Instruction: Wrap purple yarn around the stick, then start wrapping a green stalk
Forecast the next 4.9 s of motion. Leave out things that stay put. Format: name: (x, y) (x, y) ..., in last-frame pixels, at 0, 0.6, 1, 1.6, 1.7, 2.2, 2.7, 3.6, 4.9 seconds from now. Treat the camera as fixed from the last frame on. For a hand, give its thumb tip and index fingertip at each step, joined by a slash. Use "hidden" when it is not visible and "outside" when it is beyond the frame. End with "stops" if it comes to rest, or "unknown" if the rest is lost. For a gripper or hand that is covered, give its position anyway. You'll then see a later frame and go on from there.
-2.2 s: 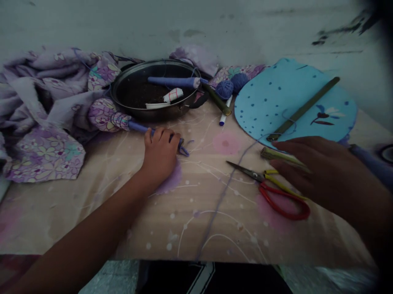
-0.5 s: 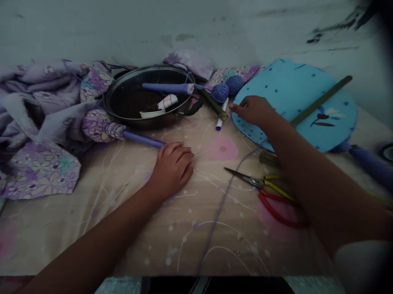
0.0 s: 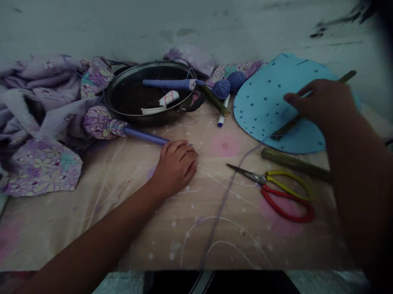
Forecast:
green plant stalk: (313, 106) (302, 81) (271, 88) (216, 99) (219, 103) (223, 114) (247, 143) (258, 151) (262, 163)
purple yarn strand: (231, 181) (231, 181) (231, 181) (233, 173) (232, 174) (234, 174) (214, 189) (219, 185) (207, 187)
left hand: (194, 163)/(197, 158) (196, 165)/(199, 159) (209, 179)/(211, 153) (184, 154)/(185, 148) (185, 155)/(186, 149) (189, 160)/(190, 151) (201, 174)/(206, 176) (199, 168)/(203, 163) (186, 154)/(182, 162)
right hand: (284, 98)/(298, 99) (296, 82)/(301, 70) unknown

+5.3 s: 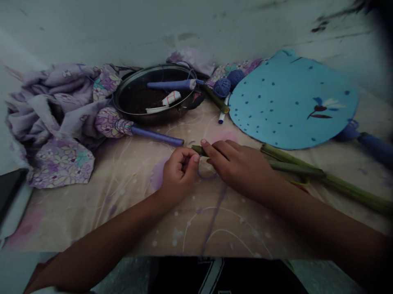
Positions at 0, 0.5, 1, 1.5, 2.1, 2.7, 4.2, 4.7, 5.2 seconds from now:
green plant stalk: (258, 162) (262, 167) (246, 163) (249, 167) (269, 159) (254, 163) (252, 162) (292, 163) (264, 162)
purple yarn strand: (208, 179) (206, 179) (221, 193) (222, 194) (223, 193) (224, 191) (226, 189) (219, 201) (215, 161)
left hand: (197, 156)/(196, 159) (200, 157)/(191, 153) (204, 169)/(202, 160) (206, 171)/(202, 166) (203, 163)/(202, 167) (208, 167)/(208, 162) (210, 171)/(204, 177) (211, 184)/(207, 191) (210, 172)/(216, 176)
right hand: (213, 160)/(202, 143) (205, 161)/(208, 152) (207, 166)/(211, 164) (209, 165)/(214, 165) (210, 167)/(212, 157) (213, 157)/(222, 164) (215, 161)/(230, 171) (220, 179)/(223, 179) (221, 155)/(231, 161)

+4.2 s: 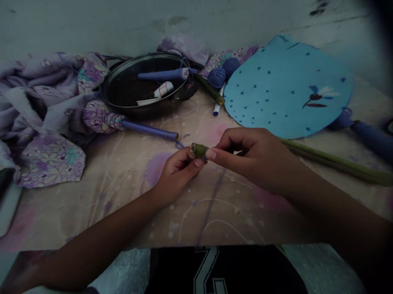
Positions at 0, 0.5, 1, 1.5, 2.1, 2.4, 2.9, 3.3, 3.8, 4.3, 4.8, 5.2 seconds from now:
green plant stalk: (246, 152) (285, 152) (257, 152) (257, 173) (294, 156) (289, 165) (255, 166) (263, 172) (292, 164) (275, 180) (260, 174) (260, 169)
purple yarn strand: (219, 180) (214, 193) (209, 153) (210, 165) (210, 173) (205, 162) (206, 157) (222, 196) (209, 179) (203, 159) (203, 154) (204, 153)
left hand: (203, 164)/(198, 169) (205, 177)/(201, 183) (203, 165)/(210, 169) (207, 171)/(209, 177) (211, 179)/(209, 189) (204, 170)/(207, 171) (206, 164)/(210, 172) (217, 201)/(212, 208) (209, 183)/(205, 188) (202, 171)/(204, 169) (196, 166)/(199, 162) (199, 166)/(200, 164)
right hand: (208, 153)/(223, 162) (214, 172)/(217, 171) (214, 147)/(224, 152) (211, 165)/(227, 174) (223, 173)/(222, 173) (214, 162)/(225, 163) (209, 159)/(213, 163) (235, 197)/(228, 204) (230, 180)/(229, 183) (217, 168)/(223, 172) (212, 161)/(221, 162) (213, 159)/(221, 159)

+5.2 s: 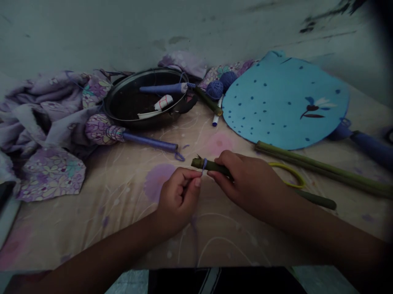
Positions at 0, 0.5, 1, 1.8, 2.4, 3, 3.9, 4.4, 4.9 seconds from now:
green plant stalk: (261, 183) (248, 177) (298, 167) (289, 177) (250, 185) (274, 186) (249, 186) (233, 219) (229, 219)
purple yarn strand: (204, 167) (207, 175) (219, 199) (203, 177) (203, 170) (214, 213) (204, 173) (201, 173) (202, 167)
left hand: (199, 180)/(199, 177) (207, 181)/(202, 185) (213, 194)/(209, 200) (202, 181)/(201, 187) (200, 179)/(195, 187) (206, 192)/(201, 197) (199, 188)/(198, 193) (194, 179)/(187, 189) (199, 169)/(197, 171)
right hand: (213, 172)/(220, 172) (214, 184)/(225, 185) (239, 196)/(235, 197) (224, 179)/(225, 181) (213, 177)/(222, 180) (231, 213)/(237, 214) (213, 183)/(219, 183) (203, 180)/(205, 187) (204, 174)/(204, 181)

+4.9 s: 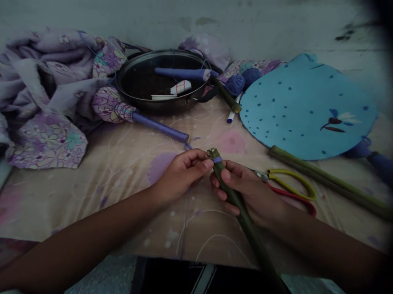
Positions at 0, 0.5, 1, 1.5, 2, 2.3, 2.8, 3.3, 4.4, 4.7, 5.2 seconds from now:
green plant stalk: (244, 219) (239, 217) (233, 204) (233, 205) (235, 205) (230, 203) (236, 206) (238, 207) (242, 212) (240, 212) (235, 208)
purple yarn strand: (217, 161) (212, 160) (209, 156) (208, 155) (207, 155) (206, 153) (211, 158) (213, 159) (217, 163) (216, 163) (212, 163)
left hand: (215, 162)/(210, 165) (214, 160)/(211, 164) (209, 156)/(210, 164) (210, 157)/(210, 163) (211, 158)/(211, 160) (209, 157)/(210, 160) (217, 162)/(216, 168) (216, 161)/(214, 171) (221, 165)/(220, 170) (221, 166)/(215, 169) (220, 168)/(215, 171)
right hand: (221, 168)/(218, 175) (218, 171)/(213, 175) (219, 167)/(211, 173) (219, 166)/(212, 177) (218, 169)/(213, 179) (220, 166)/(211, 173) (219, 167)/(214, 183) (218, 161)/(212, 180) (219, 164)/(214, 182) (222, 167)/(218, 183) (218, 167)/(217, 184)

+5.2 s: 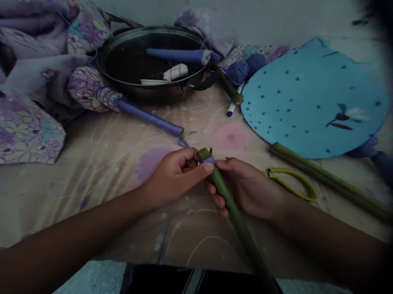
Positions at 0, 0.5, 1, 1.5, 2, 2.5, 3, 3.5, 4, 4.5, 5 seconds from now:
green plant stalk: (234, 215) (239, 214) (242, 214) (243, 213) (241, 218) (242, 221) (245, 221) (244, 223) (242, 223) (236, 223) (239, 223)
purple yarn strand: (209, 162) (211, 157) (214, 160) (217, 161) (213, 163) (215, 164) (220, 164) (216, 165) (214, 163) (213, 167) (214, 166)
left hand: (218, 168)/(212, 171) (217, 165)/(211, 170) (224, 168)/(219, 169) (225, 167)/(220, 167) (227, 170)/(217, 170) (224, 171)/(221, 170) (225, 173)/(223, 171) (224, 171)/(220, 169) (224, 171)/(214, 171) (224, 171)/(214, 175) (225, 173)/(216, 174)
right hand: (215, 167)/(214, 186) (219, 164)/(211, 177) (220, 163)/(213, 183) (219, 163)/(213, 184) (220, 169)/(214, 174) (222, 166)/(218, 184) (224, 166)/(218, 191) (222, 170)/(217, 183) (219, 175)/(216, 184) (218, 172)/(212, 186) (223, 173)/(215, 186)

